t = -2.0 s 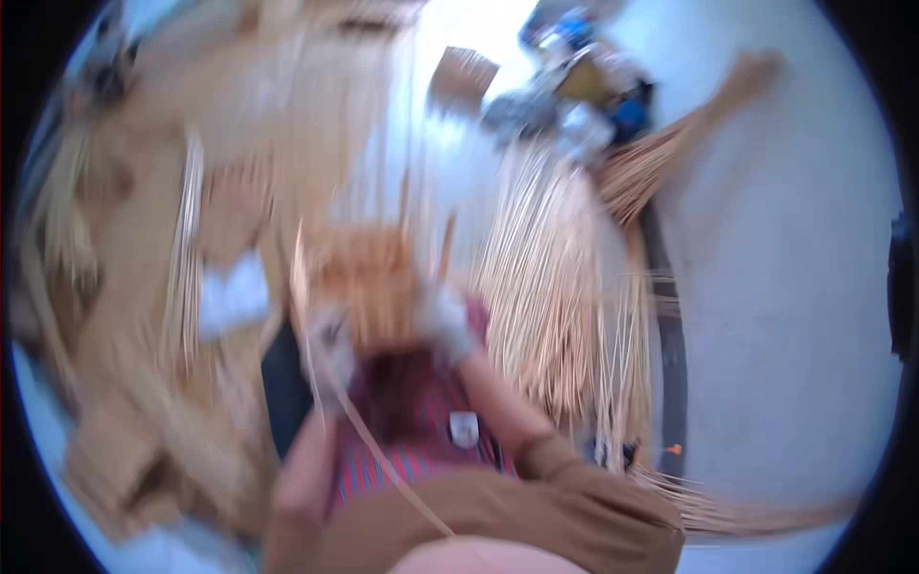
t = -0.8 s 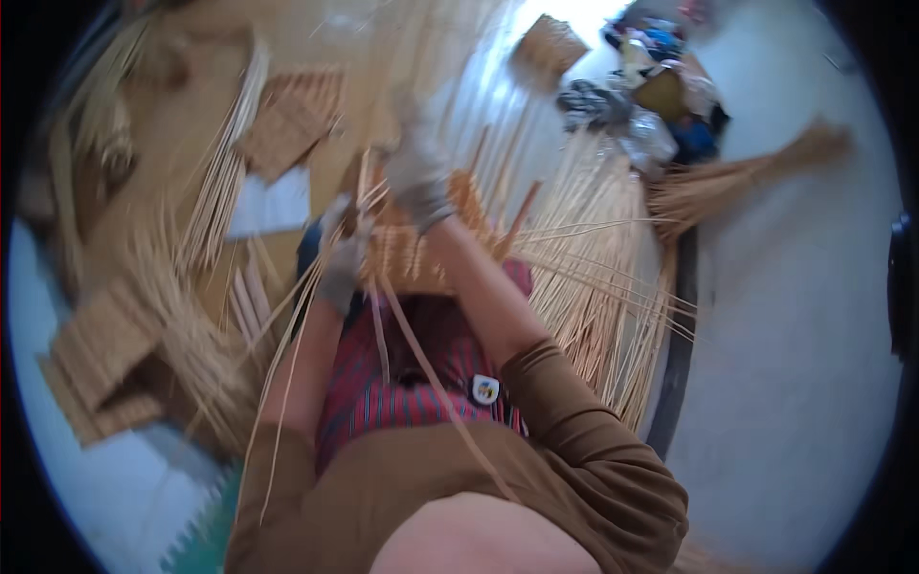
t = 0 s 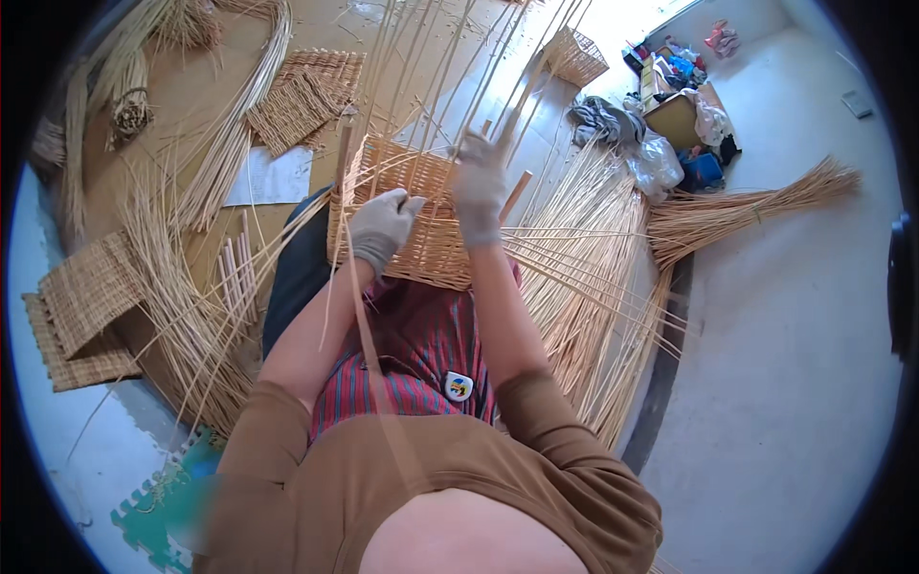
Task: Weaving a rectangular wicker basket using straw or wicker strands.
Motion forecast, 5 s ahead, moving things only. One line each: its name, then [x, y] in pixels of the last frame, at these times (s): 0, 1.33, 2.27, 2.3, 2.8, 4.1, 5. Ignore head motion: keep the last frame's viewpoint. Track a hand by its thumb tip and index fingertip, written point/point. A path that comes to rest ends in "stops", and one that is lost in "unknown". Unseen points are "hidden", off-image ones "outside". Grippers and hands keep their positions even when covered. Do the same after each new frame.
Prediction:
left hand: [415, 201]/[400, 208] [477, 228]/[488, 199] [325, 243]/[311, 206] [332, 242]/[318, 210] [355, 222]/[355, 187] [412, 242]/[440, 208] [319, 221]/[320, 217]
right hand: [465, 164]/[485, 133] [478, 211]/[498, 209] [360, 137]/[395, 107] [374, 147]/[394, 123] [438, 220]/[427, 216] [489, 204]/[507, 174] [304, 295]/[295, 281]

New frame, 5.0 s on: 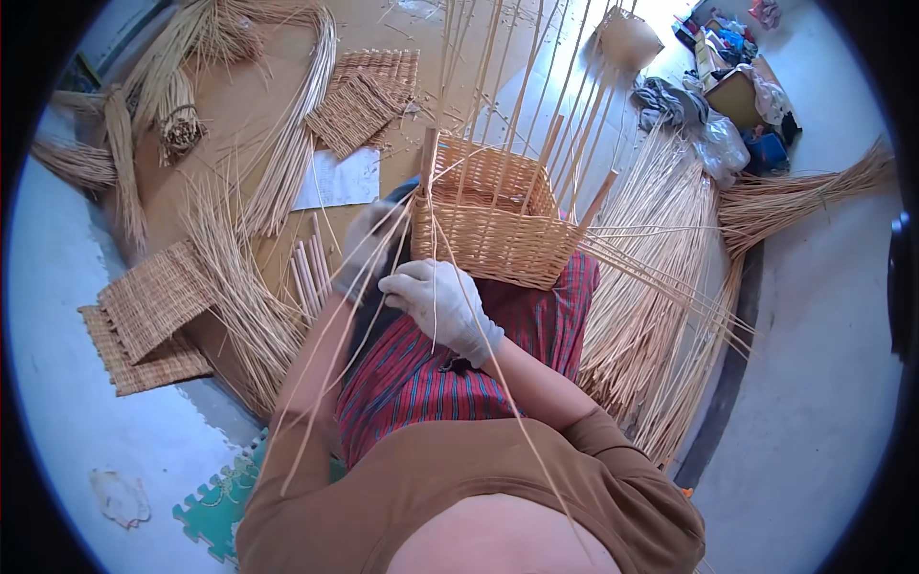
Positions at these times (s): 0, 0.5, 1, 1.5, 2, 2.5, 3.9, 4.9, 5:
left hand: [405, 219]/[406, 215] [421, 219]/[433, 194] [435, 210]/[428, 195] [474, 241]/[492, 201] [528, 247]/[552, 219] [404, 210]/[400, 199] [456, 242]/[464, 192] [419, 211]/[408, 201] [421, 222]/[411, 206]
right hand: [393, 296]/[384, 282] [453, 303]/[451, 295] [489, 153]/[506, 112] [548, 169]/[568, 141] [608, 192]/[646, 172] [418, 274]/[403, 259] [500, 148]/[527, 100] [459, 259]/[451, 248] [426, 264]/[418, 252]

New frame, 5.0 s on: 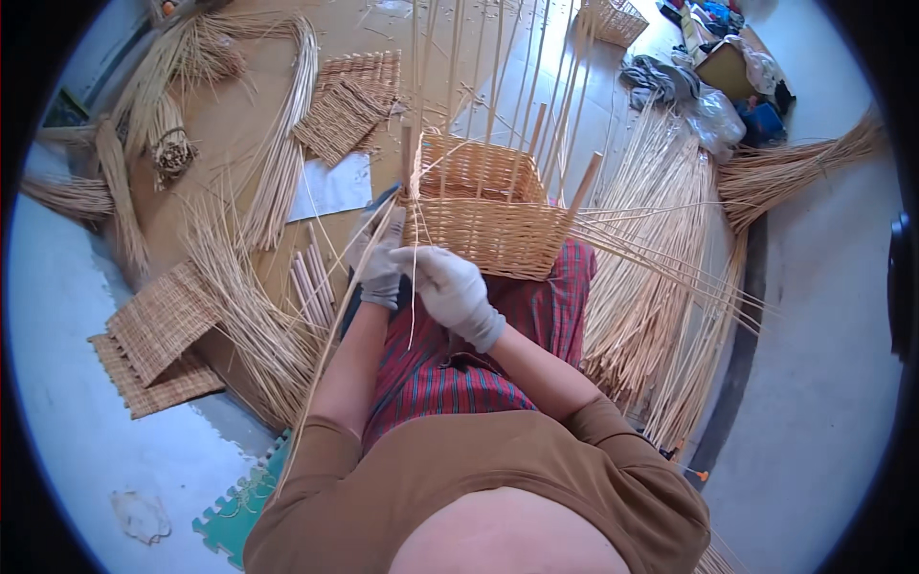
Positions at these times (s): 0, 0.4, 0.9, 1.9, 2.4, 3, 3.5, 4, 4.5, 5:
left hand: [404, 226]/[393, 210] [410, 211]/[409, 185] [409, 192]/[393, 179] [456, 253]/[459, 227] [524, 247]/[536, 194] [404, 234]/[386, 202] [392, 226]/[383, 201] [390, 223]/[384, 204] [436, 240]/[430, 196] [424, 228]/[441, 187]
right hand: [409, 269]/[399, 258] [471, 234]/[466, 221] [523, 211]/[520, 206] [517, 227]/[507, 224] [563, 178]/[572, 158] [382, 132]/[421, 104] [408, 129]/[429, 133] [429, 159]/[430, 134] [502, 188]/[485, 184] [549, 193]/[549, 179]

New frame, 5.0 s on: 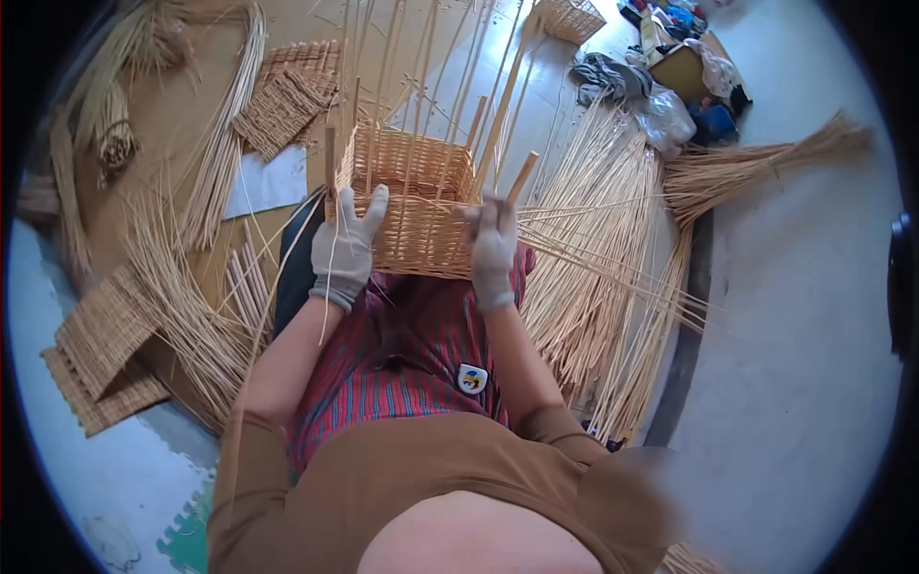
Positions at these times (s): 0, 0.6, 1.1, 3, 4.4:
unfinished rectangular wicker basket: [409, 204] [405, 210] [409, 211] [398, 224] [409, 206]
left hand: [360, 231]/[378, 189] [422, 236]/[424, 217] [331, 211]/[333, 186] [329, 190]/[328, 179] [399, 243]/[398, 195]
right hand: [490, 197]/[490, 181] [508, 274]/[511, 240] [336, 293]/[324, 272] [304, 174]/[296, 155] [483, 226]/[481, 193]

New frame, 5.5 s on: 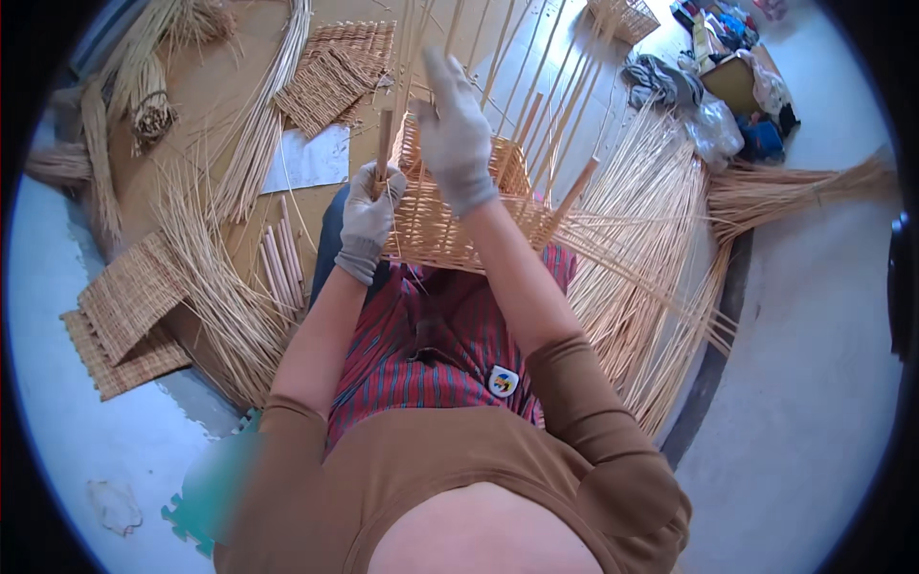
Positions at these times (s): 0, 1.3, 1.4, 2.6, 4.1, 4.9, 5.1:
unfinished rectangular wicker basket: [462, 208] [444, 140] [448, 140] [517, 174] [531, 177] [449, 193] [449, 197]
left hand: [403, 178]/[396, 171] [334, 114]/[343, 98] [343, 113]/[351, 99] [429, 83]/[441, 97] [544, 156]/[503, 192] [393, 104]/[388, 119] [379, 122]/[373, 136]
right hand: [441, 104]/[455, 65] [560, 72]/[580, 58] [559, 66]/[572, 56] [622, 163]/[586, 156] [647, 109]/[638, 121] [555, 146]/[553, 161] [551, 156]/[551, 172]

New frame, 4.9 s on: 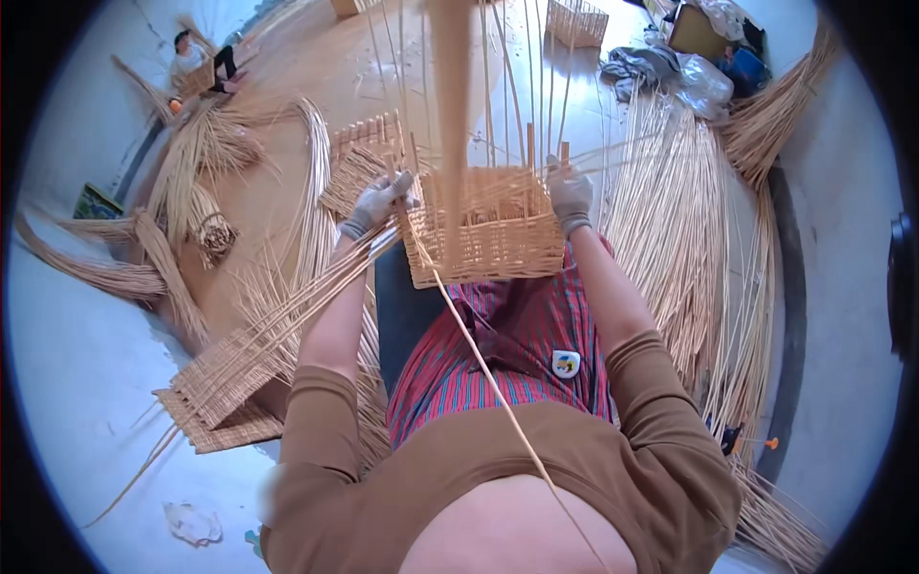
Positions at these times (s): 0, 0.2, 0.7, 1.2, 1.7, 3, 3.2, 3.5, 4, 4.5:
left hand: [410, 169]/[412, 182] [405, 185]/[405, 197] [432, 256]/[425, 250] [458, 262]/[452, 237] [450, 252]/[426, 216] [455, 242]/[438, 223] [448, 239]/[437, 225] [453, 239]/[448, 232] [454, 231]/[448, 238] [468, 235]/[457, 202]
right hand: [550, 156]/[557, 170] [548, 165]/[557, 179] [521, 199]/[527, 202] [451, 239]/[456, 227] [377, 398]/[346, 390] [426, 221]/[398, 181] [427, 220]/[406, 177] [449, 211]/[441, 168] [479, 195]/[477, 174] [561, 221]/[558, 216]

